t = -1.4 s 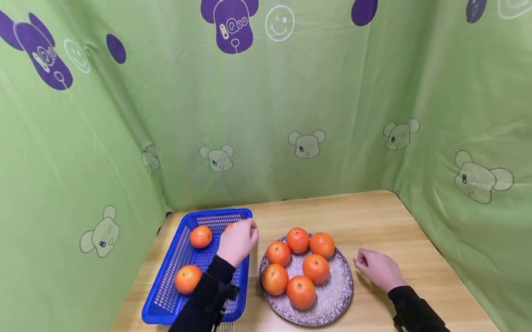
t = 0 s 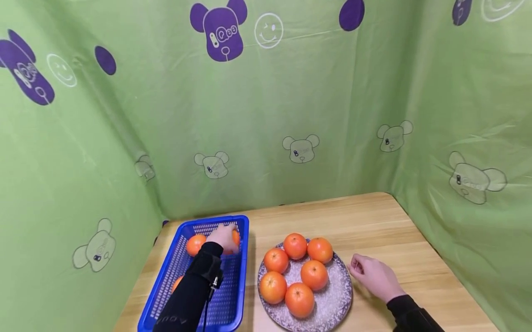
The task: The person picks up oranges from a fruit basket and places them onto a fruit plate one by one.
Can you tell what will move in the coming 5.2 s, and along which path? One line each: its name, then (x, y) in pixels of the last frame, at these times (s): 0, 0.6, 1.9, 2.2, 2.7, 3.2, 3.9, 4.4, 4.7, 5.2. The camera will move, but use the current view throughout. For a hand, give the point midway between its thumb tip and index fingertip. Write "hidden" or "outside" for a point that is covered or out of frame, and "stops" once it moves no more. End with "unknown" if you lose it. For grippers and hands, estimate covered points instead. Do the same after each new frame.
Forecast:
orange: (231, 240) (280, 233) (299, 265) stops
orange: (182, 288) (182, 288) (182, 288) (182, 288) (182, 288) (182, 290) (182, 293) (185, 290) (204, 257) (251, 248)
left hand: (239, 240) (289, 234) (305, 268) (305, 269) (301, 265) (241, 229) (193, 292) (198, 289) (214, 258) (260, 241)
right hand: (352, 268) (349, 269) (347, 271) (347, 271) (347, 272) (345, 274) (341, 273) (341, 273) (338, 271) (318, 258)

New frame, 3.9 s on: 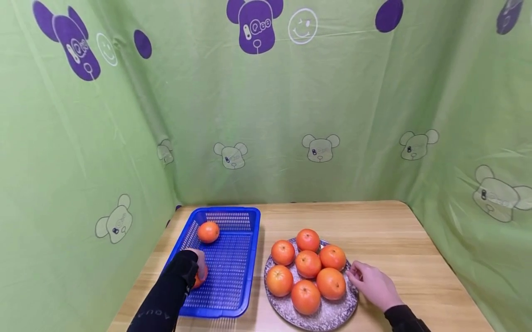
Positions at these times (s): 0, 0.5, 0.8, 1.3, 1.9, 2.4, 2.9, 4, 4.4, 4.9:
orange: (194, 276) (198, 273) (218, 244) (267, 239) (307, 270) (310, 272) (322, 271) (354, 267) (329, 265) (296, 266)
left hand: (204, 277) (209, 274) (227, 246) (275, 234) (312, 265) (314, 262) (272, 246) (251, 260) stops
right hand: (350, 275) (351, 275) (347, 273) (330, 257) (305, 275) (304, 276) (315, 273) (350, 262) (325, 260) (291, 265)

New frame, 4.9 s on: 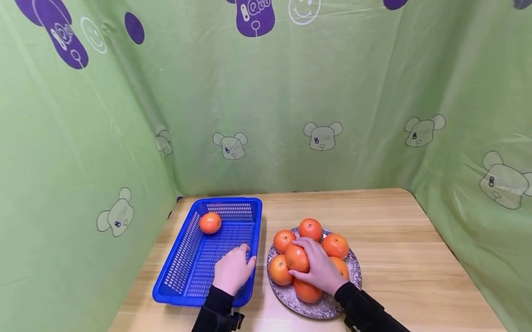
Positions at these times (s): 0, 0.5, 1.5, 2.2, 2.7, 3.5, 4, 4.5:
orange: (210, 223) (210, 223) (210, 223) (210, 223) (210, 223) (210, 223) (210, 223) (219, 230)
left hand: (254, 253) (256, 254) (256, 253) (253, 236) (256, 240) (240, 219) (213, 211) (225, 236)
right hand: (294, 256) (294, 254) (296, 251) (346, 233) (373, 244) (371, 267) (372, 270) (369, 266)

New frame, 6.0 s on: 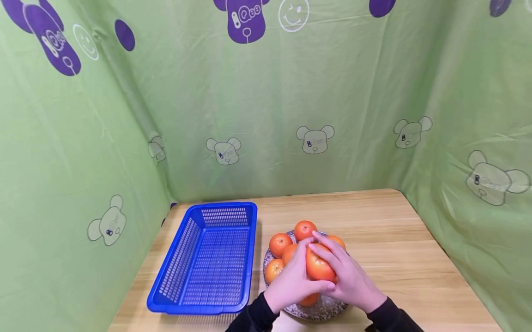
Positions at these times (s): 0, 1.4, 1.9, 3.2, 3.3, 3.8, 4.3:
orange: (321, 264) (334, 262) (325, 246) (327, 252) (327, 252) (328, 254) (329, 257)
left hand: (327, 258) (244, 249) (247, 252) stops
right hand: (314, 263) (325, 259) (319, 242) (322, 249) stops

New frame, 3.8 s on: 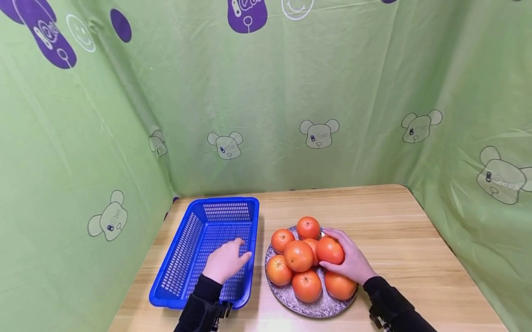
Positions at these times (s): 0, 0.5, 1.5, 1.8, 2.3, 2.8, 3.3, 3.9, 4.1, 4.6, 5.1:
orange: (330, 252) (331, 255) (333, 257) (337, 259) (338, 260) (340, 260) (343, 260) stops
blue plastic basket: (210, 253) (210, 253) (210, 253) (210, 253) (210, 253) (210, 253) (210, 253) (210, 253) (210, 253) (211, 254) (198, 244)
left hand: (251, 249) (250, 249) (251, 249) (250, 248) (250, 249) (251, 249) (251, 249) (251, 251) (252, 255) (254, 269) (238, 256)
right hand: (324, 247) (323, 249) (325, 251) (326, 251) (327, 251) (328, 250) (334, 247) (365, 244) (373, 251) (378, 259) (375, 260)

